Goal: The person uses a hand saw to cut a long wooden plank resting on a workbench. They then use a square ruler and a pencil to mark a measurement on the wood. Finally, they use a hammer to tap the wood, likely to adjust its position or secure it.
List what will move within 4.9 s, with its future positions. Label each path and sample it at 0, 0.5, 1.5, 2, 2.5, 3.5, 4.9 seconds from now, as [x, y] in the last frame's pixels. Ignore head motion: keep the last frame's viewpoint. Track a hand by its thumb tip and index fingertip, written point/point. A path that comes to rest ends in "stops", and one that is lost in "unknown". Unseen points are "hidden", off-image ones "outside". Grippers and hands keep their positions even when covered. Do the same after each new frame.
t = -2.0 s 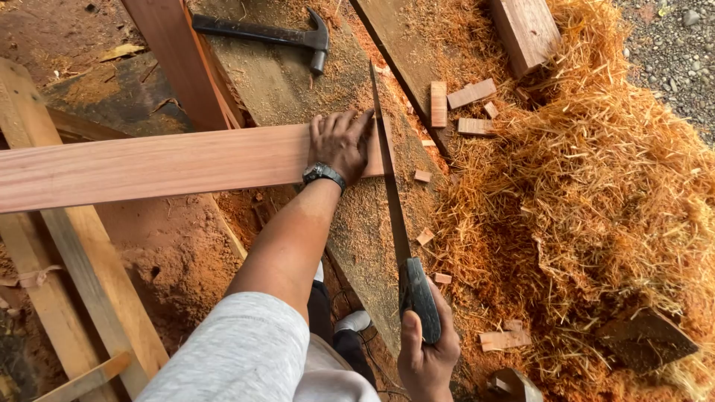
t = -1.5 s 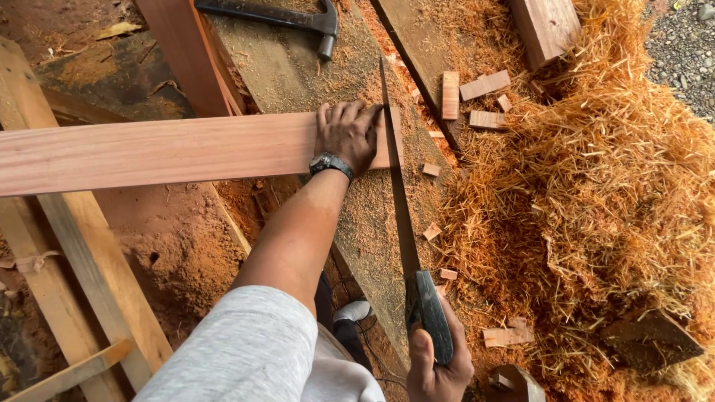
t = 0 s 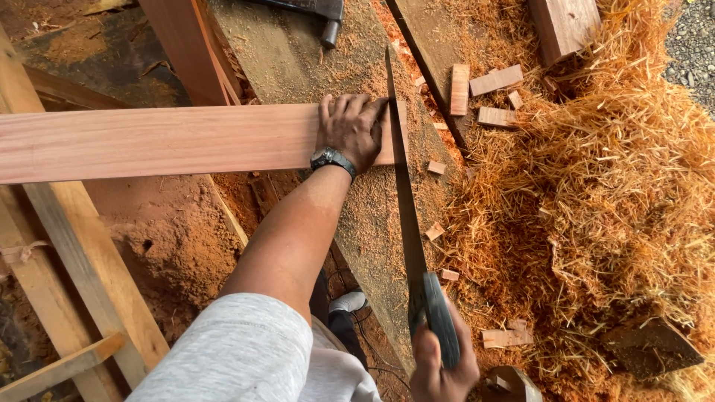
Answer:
hand saw with dark handle: [411, 237] [414, 248] [419, 247] [419, 240] [417, 231] [411, 179] [415, 256]
right hand: [428, 340]/[442, 303] [431, 351]/[446, 317] [435, 356]/[450, 316] [434, 345]/[445, 303] [428, 323]/[443, 291] [422, 264]/[433, 236] [431, 362]/[444, 326]

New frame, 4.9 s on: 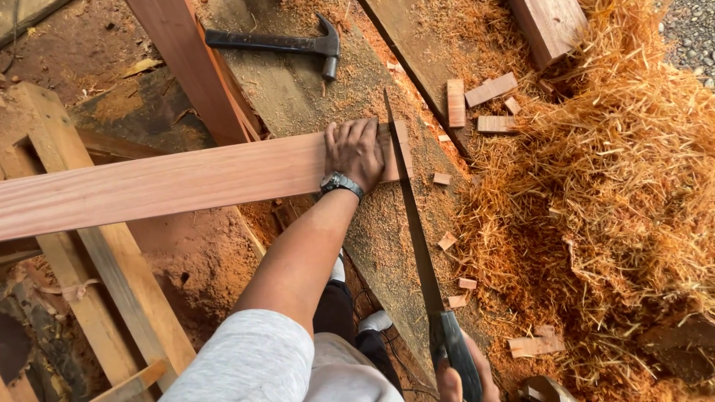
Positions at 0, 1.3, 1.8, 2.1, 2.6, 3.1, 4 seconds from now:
hand saw with dark handle: [425, 266] [413, 229] [420, 265] [400, 170] [404, 177] [415, 232] [405, 197]
right hand: [448, 370]/[461, 335] [432, 320]/[439, 290] [446, 373]/[459, 338] [418, 244]/[430, 218] [418, 252]/[429, 228] [435, 320]/[442, 293] [425, 284]/[437, 258]

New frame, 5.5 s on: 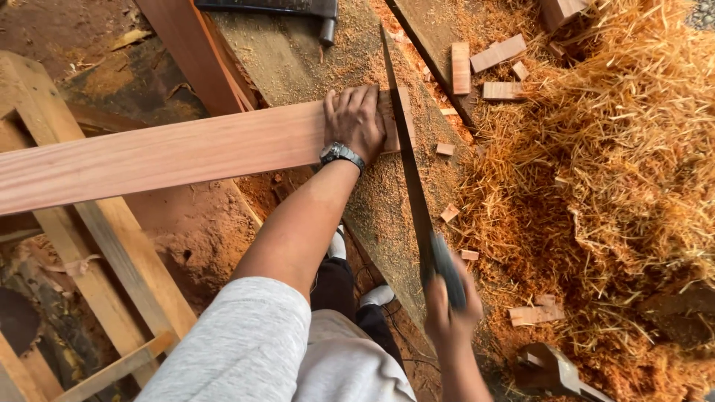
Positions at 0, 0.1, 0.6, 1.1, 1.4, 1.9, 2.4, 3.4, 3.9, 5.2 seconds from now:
hand saw with dark handle: [419, 195] [405, 131] [417, 196] [428, 254] [408, 139] [407, 145] [419, 213] [421, 213] [409, 153] [414, 179]
right hand: [436, 283]/[447, 255] [424, 212]/[431, 188] [438, 282]/[445, 255] [454, 362]/[465, 327] [423, 212]/[431, 185] [423, 226]/[427, 208] [441, 308]/[450, 284] [441, 315]/[444, 288] [427, 233]/[432, 207] [428, 265]/[432, 237]

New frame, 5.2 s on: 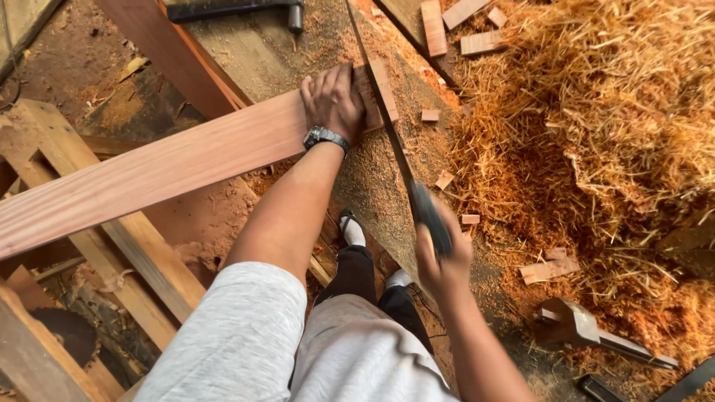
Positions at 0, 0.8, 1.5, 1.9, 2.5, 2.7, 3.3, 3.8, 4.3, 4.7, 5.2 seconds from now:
hand saw with dark handle: [397, 147] [422, 221] [416, 211] [402, 161] [397, 144] [418, 210] [422, 223] [414, 188] [391, 125] [393, 135] [419, 212]
right hand: [421, 230]/[424, 203] [453, 326]/[467, 295] [440, 306]/[453, 278] [423, 252]/[426, 227] [417, 232]/[423, 205] [443, 318]/[454, 288] [449, 328]/[459, 298] [438, 282]/[448, 250] [409, 195]/[410, 169] [411, 213]/[421, 186] [447, 316]/[458, 288]

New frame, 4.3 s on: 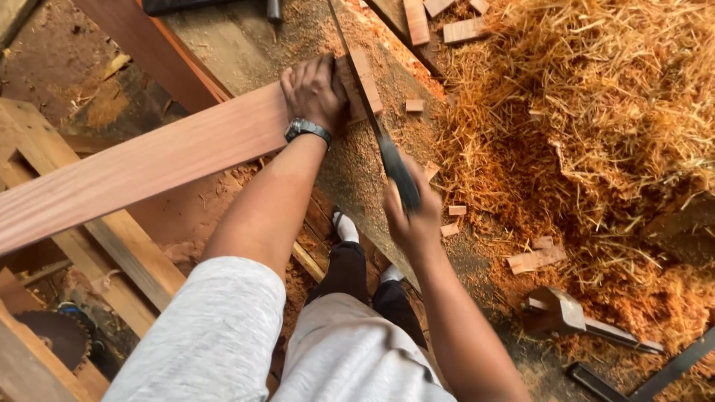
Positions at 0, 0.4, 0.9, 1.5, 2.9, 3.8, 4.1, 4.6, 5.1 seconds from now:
hand saw with dark handle: [371, 115] [373, 125] [403, 203] [405, 208] [371, 112] [388, 159] [387, 157] [410, 217] [400, 189]
right hand: [391, 185]/[393, 159] [395, 204]/[404, 176] [433, 306]/[444, 278] [437, 313]/[451, 282] [394, 195]/[400, 168] [411, 241]/[417, 211] [419, 237]/[420, 213] [439, 323]/[455, 291] [423, 273]/[431, 242]

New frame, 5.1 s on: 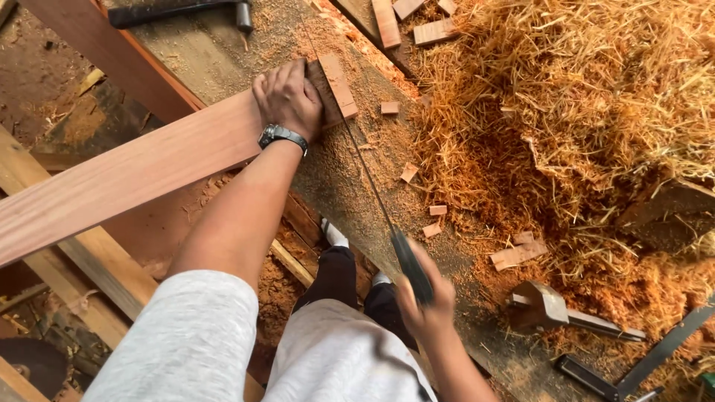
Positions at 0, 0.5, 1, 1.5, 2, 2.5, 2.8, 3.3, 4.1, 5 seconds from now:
hand saw with dark handle: [374, 192] [339, 120] [341, 104] [372, 191] [384, 222] [356, 154] [364, 176] [380, 205] [365, 179] [528, 97]
left hand: [302, 78]/[303, 60] [303, 73]/[299, 60] [304, 85]/[300, 67] [303, 87]/[300, 67] [305, 83]/[304, 63] [305, 84]/[302, 67] [305, 86]/[302, 66] [305, 79]/[305, 60] [305, 89]/[302, 68] [360, 103]/[346, 91]
right hand: [401, 277]/[408, 245] [356, 186]/[366, 155] [343, 166]/[353, 134] [391, 270]/[404, 238] [411, 320]/[427, 284] [378, 228]/[386, 192] [382, 252]/[391, 223] [410, 304]/[423, 270] [385, 260]/[395, 228] [453, 201]/[500, 174]

